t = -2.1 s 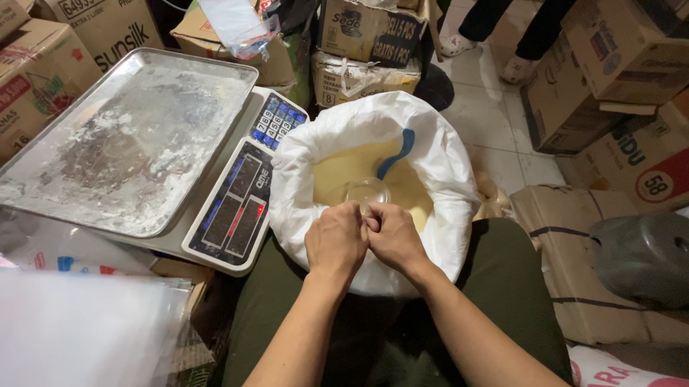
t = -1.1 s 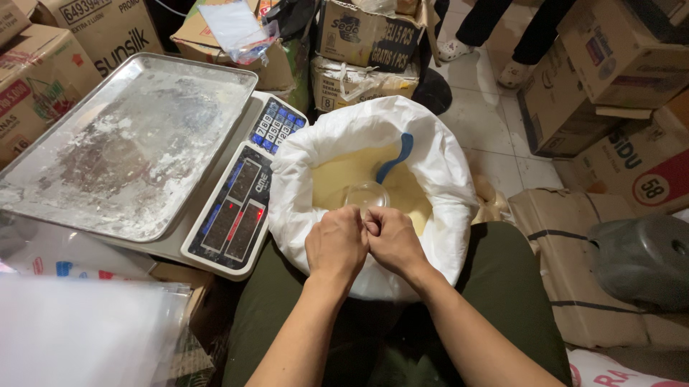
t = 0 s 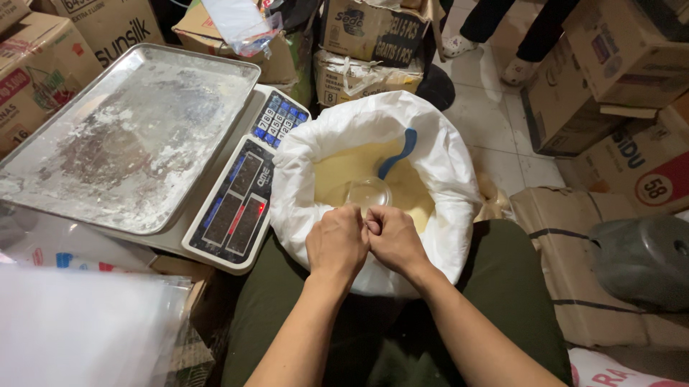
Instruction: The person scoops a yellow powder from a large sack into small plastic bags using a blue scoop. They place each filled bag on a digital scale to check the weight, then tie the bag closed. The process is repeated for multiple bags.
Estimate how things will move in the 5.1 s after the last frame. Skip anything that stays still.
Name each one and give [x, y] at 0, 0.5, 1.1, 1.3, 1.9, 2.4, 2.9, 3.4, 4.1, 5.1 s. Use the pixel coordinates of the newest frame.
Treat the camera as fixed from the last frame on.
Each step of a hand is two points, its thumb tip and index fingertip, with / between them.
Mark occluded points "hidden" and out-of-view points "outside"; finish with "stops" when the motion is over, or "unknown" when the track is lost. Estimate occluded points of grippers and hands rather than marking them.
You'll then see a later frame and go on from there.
small clear plastic bag: hidden hidden hidden hidden [74, 363] [57, 346] [69, 336] [77, 318] [156, 233] [252, 204]
left hand: [363, 223]/[357, 226] [340, 219]/[324, 202] [110, 284]/[83, 273] [55, 327]/[12, 314] [34, 358]/[13, 357] outside outside outside/[25, 300] [139, 264]/[105, 246] [210, 211]/[227, 164]
right hand: [367, 229]/[385, 233] [355, 214]/[378, 220] [136, 282]/[175, 269] [64, 324]/[93, 300] [71, 347]/[67, 320] [51, 311]/[85, 259] [45, 305]/[67, 299] [81, 266]/[107, 264] [191, 178]/[171, 191] [347, 199]/[334, 188]

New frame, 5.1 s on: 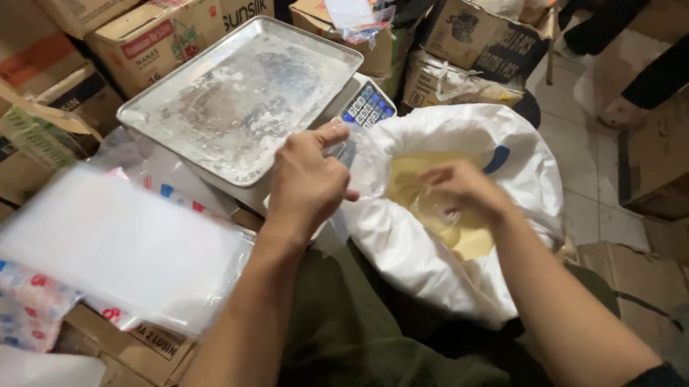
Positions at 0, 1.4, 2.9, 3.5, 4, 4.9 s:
clear plastic scooping container: [436, 207] [429, 193] [445, 217] [435, 215] [431, 205] [512, 126]
small clear plastic bag: [361, 172] [393, 174] [408, 176] [410, 171] [403, 172] [433, 169]
left hand: [326, 168]/[345, 129] [377, 153]/[383, 133] [389, 156]/[394, 133] [393, 155]/[395, 133] [391, 151]/[389, 136] [453, 129]/[460, 135]
right hand: [427, 192]/[415, 179] [420, 208]/[434, 169] [440, 204]/[471, 190] [430, 198]/[454, 193] [454, 205]/[457, 192] [553, 114]/[533, 98]

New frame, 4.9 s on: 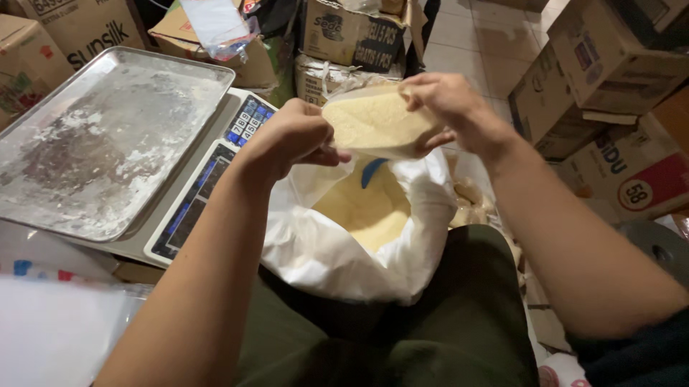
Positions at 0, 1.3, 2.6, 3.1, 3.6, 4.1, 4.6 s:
clear plastic scooping container: [377, 121] [399, 105] [389, 83] [393, 75] [365, 150] [358, 196] [365, 206]
small clear plastic bag: [321, 177] [351, 188] [356, 186] [353, 187] [318, 168] stops
left hand: [326, 136]/[337, 139] [354, 133]/[379, 127] [346, 129]/[361, 104] [335, 133]/[348, 106] [295, 118]/[312, 79] [292, 118]/[310, 71] [292, 115]/[309, 71]
right hand: [408, 103]/[394, 90] [384, 86]/[418, 35] [362, 71]/[384, 16] [384, 60]/[414, 12] [360, 173]/[374, 102] [367, 217]/[359, 170] [368, 219]/[368, 178]

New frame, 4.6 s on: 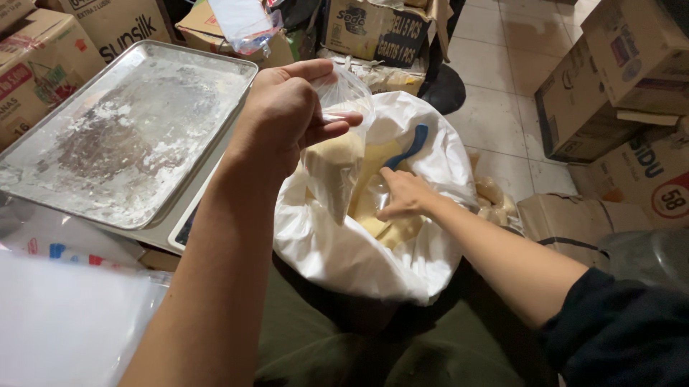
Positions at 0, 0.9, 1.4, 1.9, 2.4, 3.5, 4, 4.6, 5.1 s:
clear plastic scooping container: [379, 202] [378, 206] [380, 198] [388, 161] [428, 49] [452, 51] [454, 52] [456, 53] [427, 41]
small clear plastic bag: [336, 161] [329, 152] [326, 153] [325, 156] [336, 165] [377, 169] [378, 171] [376, 172] [366, 176]
left hand: [310, 109]/[328, 64] [296, 101]/[317, 48] [294, 102]/[314, 46] [292, 106]/[310, 51] [316, 97]/[333, 59] [364, 94]/[387, 69] [367, 95]/[392, 73] [366, 102]/[391, 77] [351, 106]/[379, 81]
right hand: [382, 216]/[384, 174] [389, 199]/[388, 182] [409, 184]/[405, 165] [417, 161]/[402, 147] [470, 25]/[464, 16] [480, 4]/[495, 5] unknown

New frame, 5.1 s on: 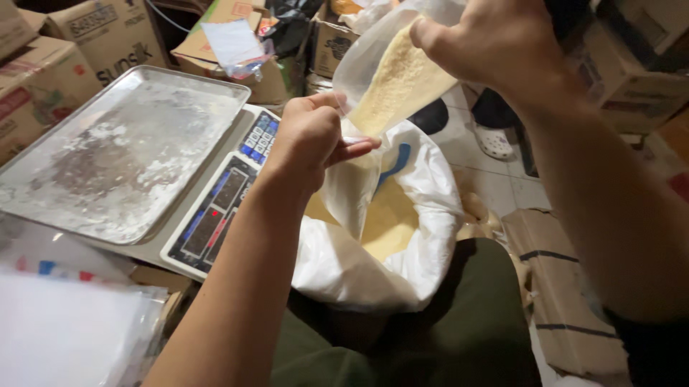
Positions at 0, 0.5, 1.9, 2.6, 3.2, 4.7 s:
clear plastic scooping container: [394, 67] [370, 104] [278, 217] stops
small clear plastic bag: [351, 188] [321, 186] [108, 114] [89, 144] [94, 152] [116, 171]
left hand: [335, 124]/[360, 102] [297, 130]/[312, 102] outside outside outside [157, 117]/[156, 105]
right hand: [417, 26]/[459, 9] [403, 85]/[383, 81] outside/[73, 12] [19, 51]/[6, 32] [13, 71]/[25, 52] [188, 127]/[191, 127]

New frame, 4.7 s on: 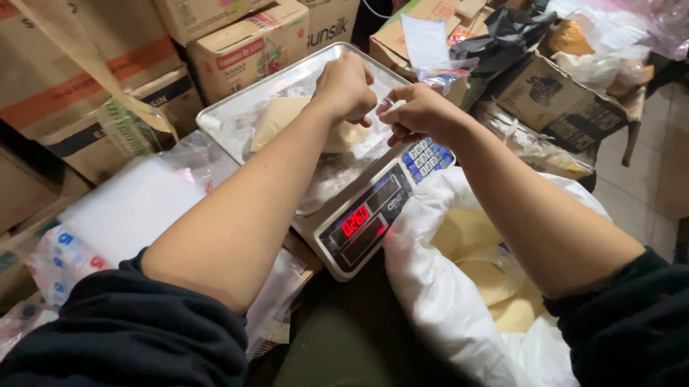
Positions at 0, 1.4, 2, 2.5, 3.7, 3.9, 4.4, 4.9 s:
clear plastic scooping container: [490, 274] [534, 232] [497, 276] [485, 269] [469, 122] [452, 115] [429, 104] [420, 105]
small clear plastic bag: [296, 124] [311, 125] [311, 125] [311, 125] [296, 125] stops
left hand: [365, 97]/[367, 85] [496, 216]/[505, 205] [489, 211]/[493, 203] [473, 138]/[481, 129] [369, 110]/[356, 92] [362, 108]/[358, 104] [356, 104]/[347, 94] [362, 109]/[345, 92]
right hand: [381, 115]/[381, 115] [490, 249]/[547, 223] [470, 266]/[478, 261] [502, 282]/[501, 280] [450, 109]/[452, 92] [434, 102]/[443, 77] [417, 91]/[430, 60] [420, 95]/[432, 64]

